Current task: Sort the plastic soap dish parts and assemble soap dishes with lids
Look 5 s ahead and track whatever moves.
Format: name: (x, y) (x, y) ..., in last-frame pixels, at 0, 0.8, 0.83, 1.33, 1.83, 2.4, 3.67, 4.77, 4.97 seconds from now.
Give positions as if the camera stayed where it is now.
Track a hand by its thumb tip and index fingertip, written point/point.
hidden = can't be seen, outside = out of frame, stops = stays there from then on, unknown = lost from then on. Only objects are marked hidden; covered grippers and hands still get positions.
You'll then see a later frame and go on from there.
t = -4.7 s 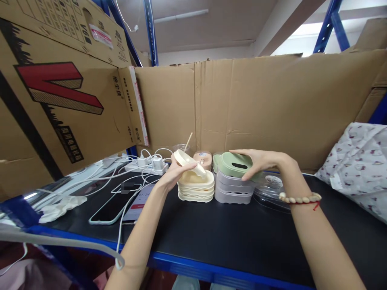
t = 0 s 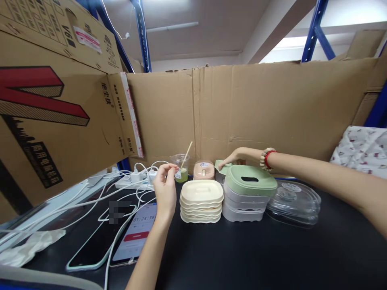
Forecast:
green soap dish shell: (221, 169) (201, 172) (202, 172) (255, 169) (253, 173) (251, 176) stops
cream drain tray: hidden (196, 185) (198, 185) (188, 171) (198, 183) (202, 188) stops
gray soap dish shell: hidden hidden hidden (221, 177) (221, 177) (221, 177) hidden (232, 252) (238, 251)
clear plastic lid: hidden hidden hidden hidden hidden hidden hidden (328, 174) (310, 179)
left hand: (174, 168)/(176, 170) (195, 173)/(200, 167) (195, 173)/(199, 166) (185, 172)/(171, 159) (201, 187)/(187, 171) (202, 194)/(192, 173) (165, 166)/(169, 165) (237, 257)/(240, 223) (238, 248)/(246, 229)
right hand: (218, 169)/(230, 171) (215, 199)/(199, 160) (216, 198)/(201, 158) (279, 181)/(243, 157) (267, 178)/(239, 152) unknown

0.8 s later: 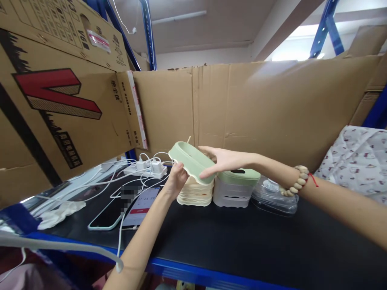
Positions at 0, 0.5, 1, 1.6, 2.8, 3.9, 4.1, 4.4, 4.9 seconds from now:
green soap dish shell: (192, 161) (241, 162) (239, 165) (237, 168) stops
cream drain tray: (188, 172) (182, 160) (191, 171) (195, 176) stops
gray soap dish shell: hidden (213, 168) (213, 168) (213, 168) hidden (213, 225) (218, 226) (224, 231) (245, 246)
cream drain tray: hidden hidden hidden hidden hidden (217, 225) (222, 224) (228, 230) (253, 255)
clear plastic lid: hidden hidden hidden hidden hidden (301, 168) (291, 173) (278, 183) (277, 184)
left hand: (184, 161)/(191, 157) (178, 161)/(169, 149) (192, 174)/(183, 161) (193, 180)/(187, 163) (162, 155)/(167, 155) (210, 223)/(222, 205) (212, 218)/(226, 210) (213, 220)/(239, 220) outside/(246, 228)
right hand: (199, 180)/(194, 150) (258, 172)/(233, 151) (247, 169)/(231, 147) unknown

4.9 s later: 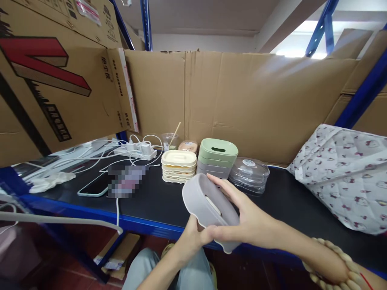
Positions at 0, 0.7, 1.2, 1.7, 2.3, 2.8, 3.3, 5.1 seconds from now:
gray soap dish shell: (210, 209) (224, 143) (219, 142) (217, 142) (218, 144) stops
cream drain tray: (210, 209) (169, 192) (169, 151) (177, 155) (180, 155) (179, 155) (180, 155) hidden
pink soap dish shell: (188, 147) (188, 147) (188, 147) (188, 147) (188, 147) (188, 147) (188, 147) (138, 141)
clear plastic lid: (188, 144) (188, 144) (188, 144) (188, 144) (188, 144) (188, 144) (188, 144) (141, 132)
left hand: (212, 227)/(214, 197) (175, 195)/(169, 170) (177, 160)/(150, 137) (176, 159)/(165, 149) stops
right hand: (211, 241)/(204, 177) (222, 150)/(213, 130) (218, 148)/(207, 135) (215, 148)/(207, 139) (216, 154)/(212, 148) (214, 146)/(215, 145) (213, 146)/(215, 146) (132, 172)/(142, 108)

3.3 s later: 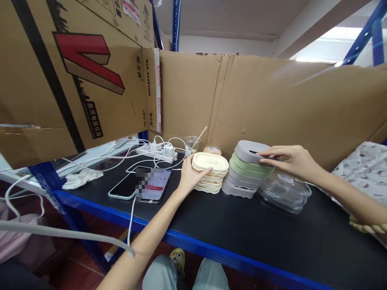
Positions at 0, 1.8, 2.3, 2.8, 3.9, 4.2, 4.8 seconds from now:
pink soap dish shell: (212, 151) (183, 149) (219, 216) (237, 223) (261, 145) stops
clear plastic lid: (212, 148) (192, 141) (319, 164) (288, 181) stops
cream drain tray: hidden (192, 152) (228, 215) (245, 223) (198, 208) (200, 204) (204, 201)
right hand: (259, 159)/(255, 158) (190, 187)/(199, 116) (312, 182)/(312, 150) (296, 192)/(278, 161) (267, 155)/(252, 133) (267, 155)/(251, 133) (222, 233)/(191, 178)

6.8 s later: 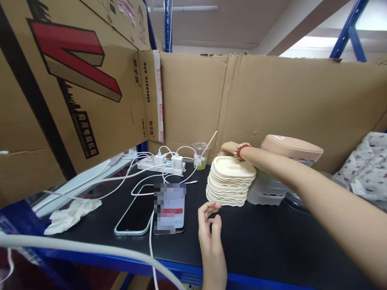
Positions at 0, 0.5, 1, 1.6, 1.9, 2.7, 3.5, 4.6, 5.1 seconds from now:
clear plastic lid: hidden hidden (358, 139) (332, 179) (326, 179) (323, 179) (330, 201) (380, 202) (366, 201)
clear plastic lid: hidden hidden hidden hidden hidden hidden hidden outside (363, 231)
left hand: (214, 214)/(213, 205) (221, 212)/(215, 206) (236, 219)/(227, 211) (238, 220)/(228, 214) (236, 220)/(227, 214) (236, 218)/(228, 215) (360, 267)/(334, 211) outside outside/(358, 226)

